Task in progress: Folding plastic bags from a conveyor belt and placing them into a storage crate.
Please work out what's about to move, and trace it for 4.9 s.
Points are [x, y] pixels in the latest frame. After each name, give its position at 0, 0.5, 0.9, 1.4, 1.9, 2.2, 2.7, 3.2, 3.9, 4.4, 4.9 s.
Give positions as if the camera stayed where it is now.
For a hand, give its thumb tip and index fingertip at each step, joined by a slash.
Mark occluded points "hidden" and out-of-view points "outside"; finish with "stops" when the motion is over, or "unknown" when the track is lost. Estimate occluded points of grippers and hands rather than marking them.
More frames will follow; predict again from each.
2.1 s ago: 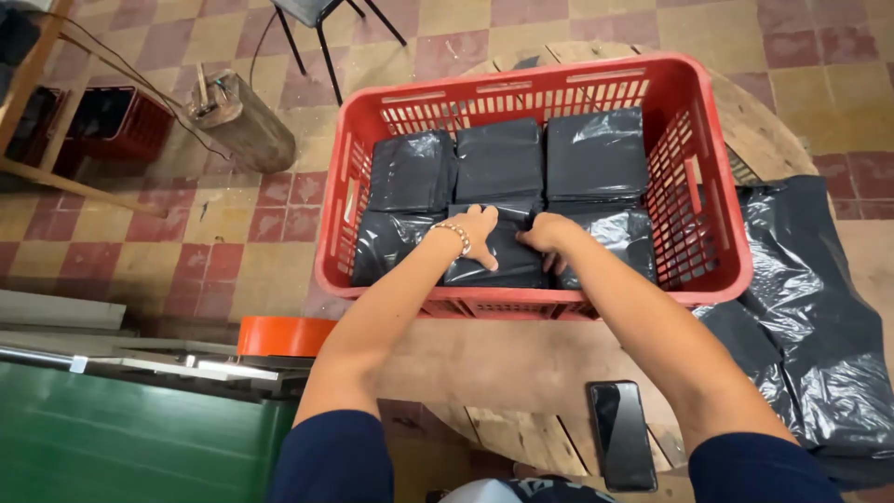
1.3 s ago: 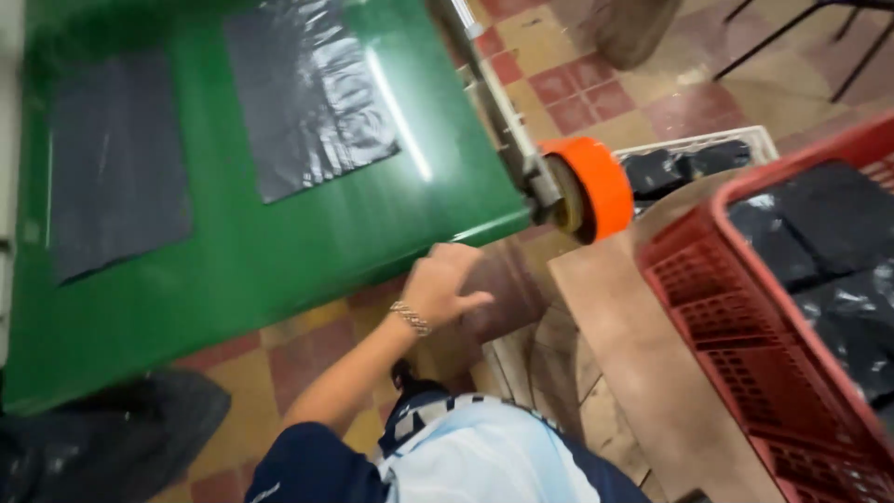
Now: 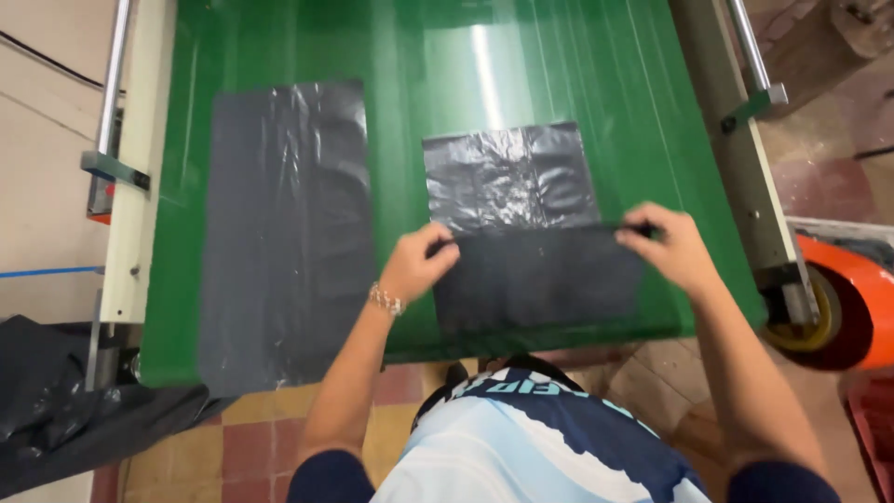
black plastic bag: [528, 238] [522, 188] [520, 193] [518, 207] [520, 215] [532, 223] [528, 223] [551, 241] [570, 241] stops
left hand: [458, 249]/[452, 240] [442, 149]/[431, 150] [436, 148]/[423, 142] [400, 194]/[437, 202] [440, 226]/[429, 201] [510, 249]/[498, 208] [465, 271]/[457, 275] [500, 204]/[506, 237] [427, 282]/[408, 265] [261, 353]/[233, 336] [239, 286]/[259, 293]
right hand: [620, 240]/[624, 226] [558, 147]/[564, 131] [541, 152]/[556, 135] [579, 216]/[575, 213] [562, 250]/[567, 236] [490, 233]/[511, 192] [475, 301]/[477, 233] [544, 265]/[534, 283] [521, 313]/[526, 292] [358, 357]/[325, 347] [337, 346]/[342, 340]

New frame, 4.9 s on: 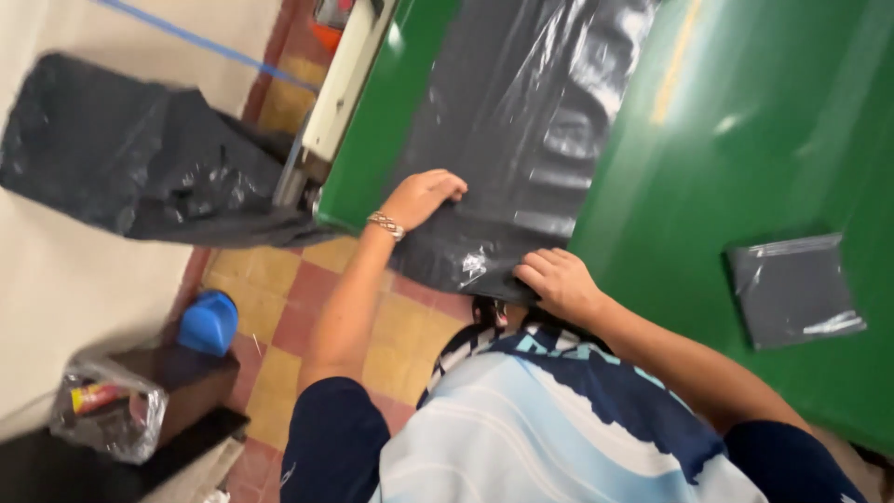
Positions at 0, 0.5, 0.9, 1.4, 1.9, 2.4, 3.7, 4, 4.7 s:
black plastic bag: [520, 140] [521, 74] [521, 64] [537, 62] [522, 89] [529, 81] [535, 147] [544, 149] [737, 254]
left hand: [454, 178]/[464, 191] [403, 15]/[430, 45] [450, 20]/[443, 20] outside/[505, 10] [454, 55]/[437, 22] [450, 88]/[438, 95] [503, 97]/[500, 126] [521, 115]/[505, 107] [755, 221]/[733, 203]
right hand: [519, 283]/[520, 277] [625, 6]/[637, 3] [614, 2]/outside [618, 12]/outside [576, 127]/[569, 115] [491, 119]/[488, 87] [541, 156]/[530, 157] [560, 163]/[551, 162] [763, 287]/[836, 291]

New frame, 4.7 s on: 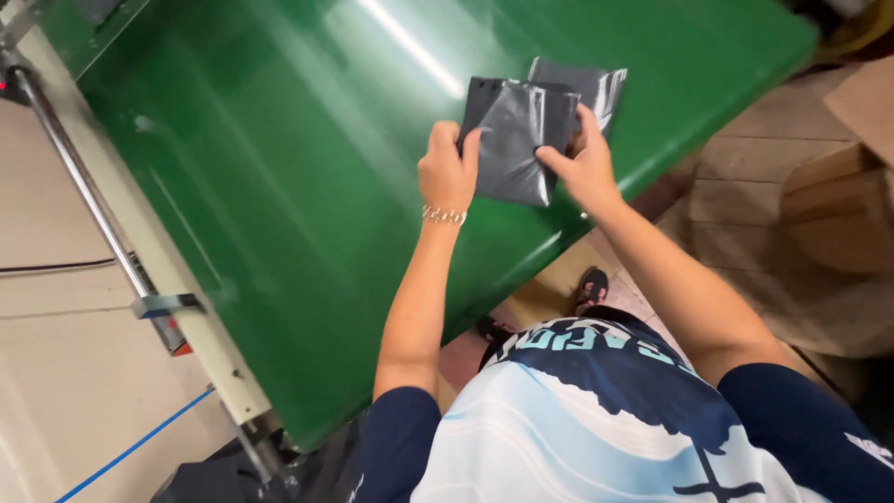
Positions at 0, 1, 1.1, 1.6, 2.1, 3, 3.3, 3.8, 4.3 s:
black plastic bag: [584, 87] [561, 120] [585, 120] [784, 130] outside outside outside hidden hidden
black plastic bag: [517, 142] [577, 112] [605, 112] [849, 112] outside outside outside hidden hidden
left hand: [478, 132]/[458, 139] [548, 99]/[533, 96] [577, 95]/[567, 85] [828, 85]/[840, 72] outside [863, 127]/[856, 117] outside [844, 159]/[837, 160] [719, 192]/[707, 198]
right hand: [535, 150]/[563, 101] [602, 125]/[648, 63] [616, 120]/[662, 42] [879, 102]/[863, 78] outside outside outside outside unknown

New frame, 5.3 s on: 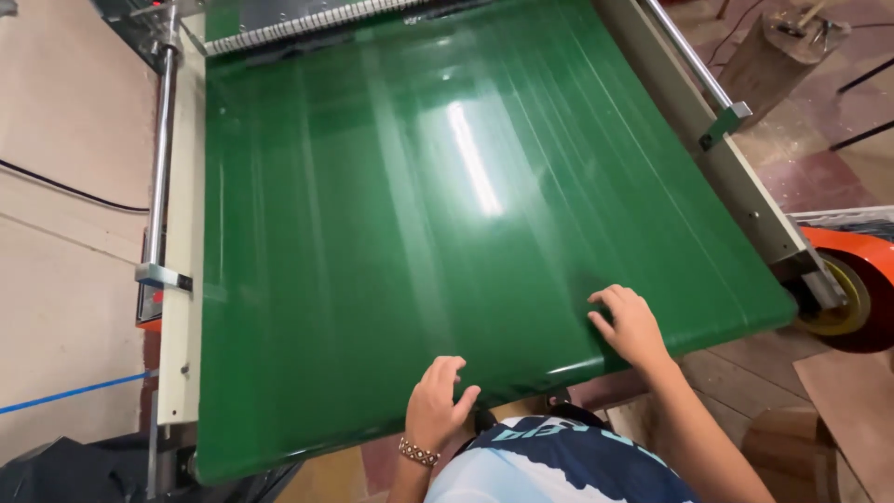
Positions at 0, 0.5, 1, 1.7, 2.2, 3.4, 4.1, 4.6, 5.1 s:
black plastic bag: outside outside outside [555, 269] [545, 230] [534, 244] [543, 244] [541, 250] [565, 267]
left hand: [475, 387]/[465, 366] [529, 380]/[516, 346] [541, 396]/[544, 347] [550, 396]/[556, 389] [473, 223]/[460, 219] [430, 228]/[467, 229] [531, 248]/[518, 219] [504, 304]/[495, 284] [527, 249]/[537, 276]
right hand: [592, 315]/[593, 304] [623, 309]/[632, 291] [634, 282]/[665, 258] [680, 364]/[700, 357] [637, 157]/[611, 181] [595, 217]/[592, 213] [533, 248]/[538, 213] [555, 258]/[557, 217] [563, 314]/[555, 301]

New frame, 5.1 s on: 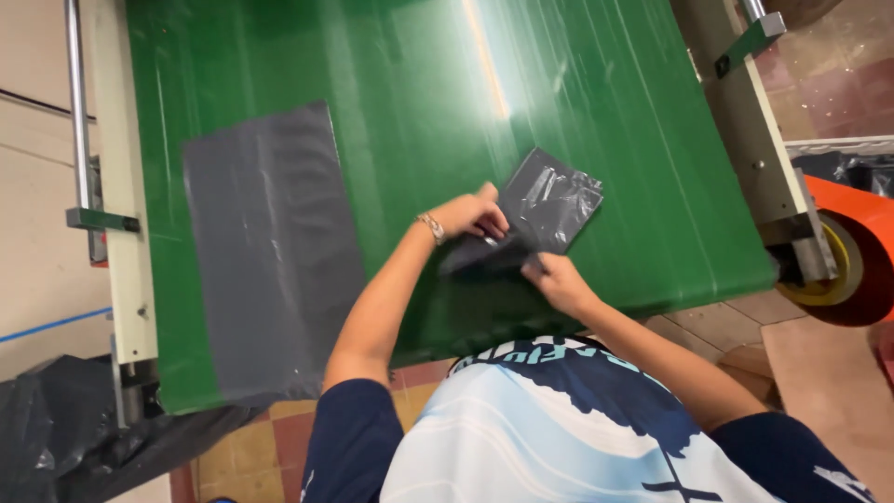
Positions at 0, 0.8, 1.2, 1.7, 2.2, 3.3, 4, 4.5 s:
black plastic bag: [271, 254] [271, 254] [275, 262] [293, 254] [283, 254] [305, 203] [293, 197] [292, 201]
left hand: [493, 195]/[504, 224] [510, 213]/[489, 200] [349, 326]/[321, 320] [338, 339]/[325, 314] [338, 302]/[318, 259] [230, 243]/[233, 242] [212, 262]/[205, 258] [227, 252]/[186, 236]
right hand: [527, 267]/[520, 253] [604, 250]/[604, 238] [440, 368]/[403, 358] [349, 382]/[333, 378] [337, 382]/[314, 379] [330, 156]/[335, 171] [345, 227]/[353, 202] [340, 204]/[349, 176]

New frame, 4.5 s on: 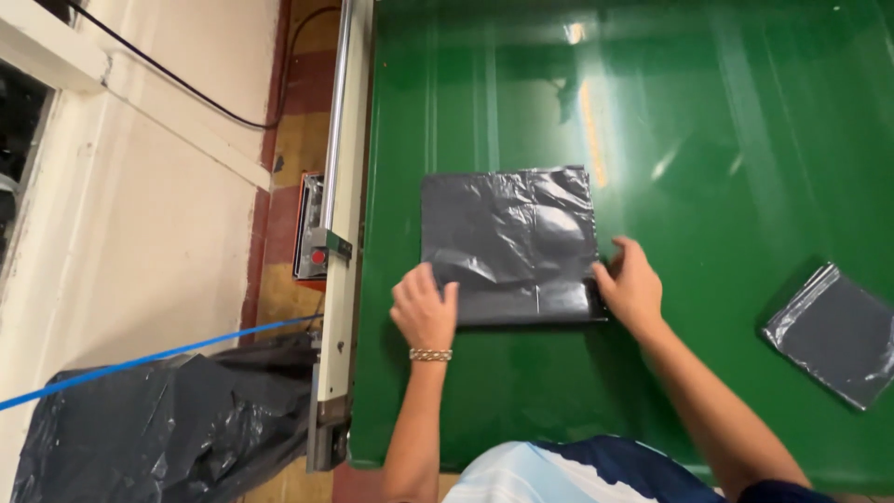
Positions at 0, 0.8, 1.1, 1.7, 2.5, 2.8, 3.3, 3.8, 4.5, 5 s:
black plastic bag: [834, 335] [834, 335] [834, 335] [834, 335] [834, 335] [834, 335] [834, 335] [822, 329] [806, 322] outside
black plastic bag: [511, 246] [513, 253] [505, 276] [509, 276] [534, 303] [538, 306] [655, 332] [826, 326] [801, 320] outside
left hand: [458, 289]/[429, 266] [421, 220]/[466, 225] [413, 242]/[430, 245] [449, 318]/[442, 314] [497, 289]/[493, 299] [517, 294]/[497, 288] [642, 344]/[626, 336] [806, 292]/[784, 284] [785, 288]/[767, 270] outside
right hand: [595, 265]/[611, 239] [558, 226]/[557, 198] [579, 297]/[568, 290] [536, 326]/[517, 297] [557, 329]/[548, 330] [558, 319]/[550, 317] [664, 346]/[687, 313] [881, 338]/outside [856, 327]/[888, 311] outside

